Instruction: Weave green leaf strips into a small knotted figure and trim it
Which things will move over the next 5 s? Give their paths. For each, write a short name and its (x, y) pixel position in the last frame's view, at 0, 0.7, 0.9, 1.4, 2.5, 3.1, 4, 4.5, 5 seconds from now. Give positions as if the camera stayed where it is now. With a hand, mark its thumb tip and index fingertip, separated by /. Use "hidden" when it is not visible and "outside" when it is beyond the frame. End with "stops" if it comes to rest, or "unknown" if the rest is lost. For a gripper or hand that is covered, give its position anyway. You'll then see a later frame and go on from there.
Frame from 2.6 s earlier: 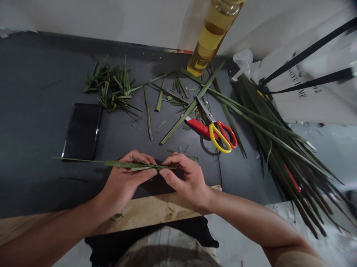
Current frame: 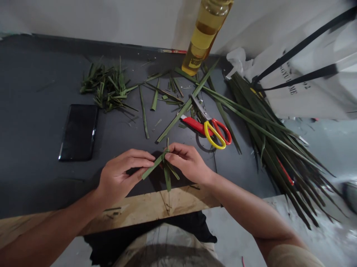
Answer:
woven green leaf figure: (166, 162) (163, 164) (161, 163) (159, 167) (159, 169) (157, 168) (156, 163) (157, 174) (156, 167)
left hand: (148, 165)/(154, 167) (151, 165)/(159, 167) (151, 165)/(158, 170) (154, 169)/(154, 170) (154, 167)/(152, 164) (152, 166)/(154, 166) (147, 159)/(151, 152) (150, 167)/(154, 171) (151, 163)/(156, 161)
right hand: (162, 155)/(169, 160) (159, 157)/(163, 164) (160, 161)/(161, 165) (157, 167)/(155, 171) (159, 166)/(151, 171) (154, 169)/(151, 171) (156, 168)/(160, 172) (153, 182)/(161, 182) (156, 173)/(162, 177)

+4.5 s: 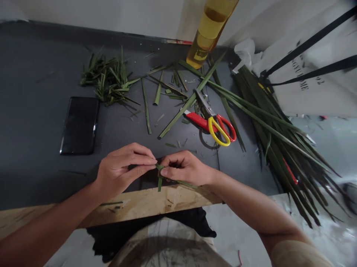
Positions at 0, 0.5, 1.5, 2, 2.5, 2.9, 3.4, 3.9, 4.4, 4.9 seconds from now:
woven green leaf figure: (160, 170) (158, 163) (162, 156) (164, 152) (161, 153) (162, 152) (161, 151) (163, 152) (157, 158) (158, 158)
left hand: (153, 163)/(157, 167) (153, 158)/(159, 156) (145, 156)/(147, 147) (145, 152)/(149, 150) (158, 162)/(154, 161) (157, 162)/(153, 154) (158, 162)/(158, 153) (156, 159)/(156, 160) (153, 160)/(154, 154) (151, 158)/(162, 162)
right hand: (156, 178)/(163, 178) (158, 169)/(164, 173) (160, 160)/(159, 162) (164, 155)/(160, 153) (161, 157)/(157, 149) (162, 153)/(159, 146) (161, 152)/(161, 146) (164, 150)/(164, 149) (159, 159)/(158, 153) (159, 159)/(156, 150)

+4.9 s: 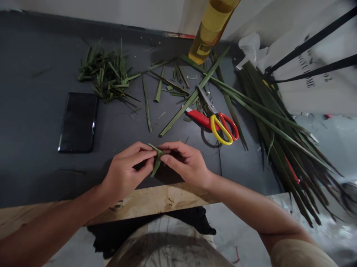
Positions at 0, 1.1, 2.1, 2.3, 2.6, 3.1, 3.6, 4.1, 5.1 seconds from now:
woven green leaf figure: (159, 156) (157, 157) (142, 128) (147, 134) (151, 138) (150, 138) (150, 137) (148, 136) (147, 142)
left hand: (152, 157)/(163, 161) (160, 159)/(158, 151) (131, 125)/(125, 129) (134, 130)/(129, 133) (138, 135)/(134, 138) (138, 135)/(133, 139) (138, 134)/(132, 139) (137, 133)/(131, 136) (137, 136)/(131, 135)
right hand: (160, 157)/(157, 148) (159, 157)/(157, 155) (187, 136)/(183, 124) (181, 141)/(180, 132) (182, 145)/(178, 144) (186, 146)/(182, 144) (189, 147)/(184, 144) (183, 146)/(181, 142) (171, 146)/(170, 154)

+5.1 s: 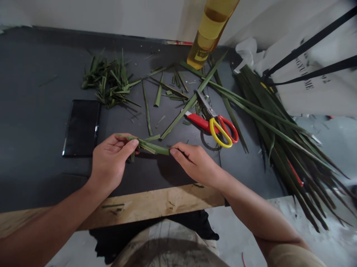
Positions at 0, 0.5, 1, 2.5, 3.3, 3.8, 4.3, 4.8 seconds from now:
woven green leaf figure: (147, 146) (145, 147) (144, 146) (144, 145) (143, 144) (140, 143) (142, 143) (143, 144)
left hand: (138, 141)/(132, 139) (137, 140)/(132, 139) (136, 139)/(130, 139) (132, 138)/(128, 136) (134, 137)/(128, 136) (130, 135)/(123, 133) (132, 136)/(123, 136) (135, 137)/(127, 137)
right hand: (171, 150)/(170, 158) (167, 154)/(183, 165) (166, 154)/(176, 165) (169, 153)/(168, 161) (169, 156)/(167, 162) (170, 156)/(161, 155) (169, 155)/(164, 156) (170, 157)/(167, 163)

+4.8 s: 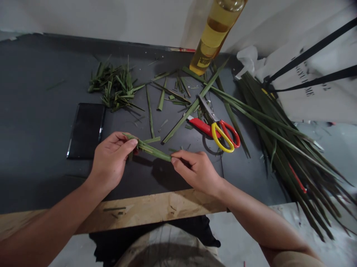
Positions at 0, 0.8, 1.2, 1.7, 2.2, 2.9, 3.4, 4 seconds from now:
woven green leaf figure: (147, 148) (164, 179) (166, 180) (168, 181) (148, 151) (145, 146) (147, 145) (149, 148)
left hand: (139, 141)/(132, 140) (162, 169)/(156, 167) (165, 170)/(159, 168) (167, 173)/(166, 171) (143, 144)/(138, 143) (140, 140)/(136, 138) (142, 139)/(137, 138) (144, 142)/(136, 141)
right hand: (173, 161)/(170, 166) (170, 165)/(153, 157) (163, 163)/(154, 159) (160, 160)/(163, 164) (168, 173)/(159, 157) (169, 159)/(167, 168) (167, 156)/(165, 160) (172, 157)/(173, 165)

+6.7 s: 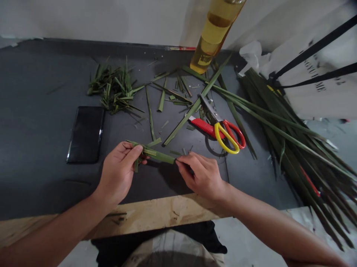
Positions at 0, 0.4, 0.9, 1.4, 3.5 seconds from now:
right hand: (180, 162)/(178, 165) (184, 164)/(176, 163) stops

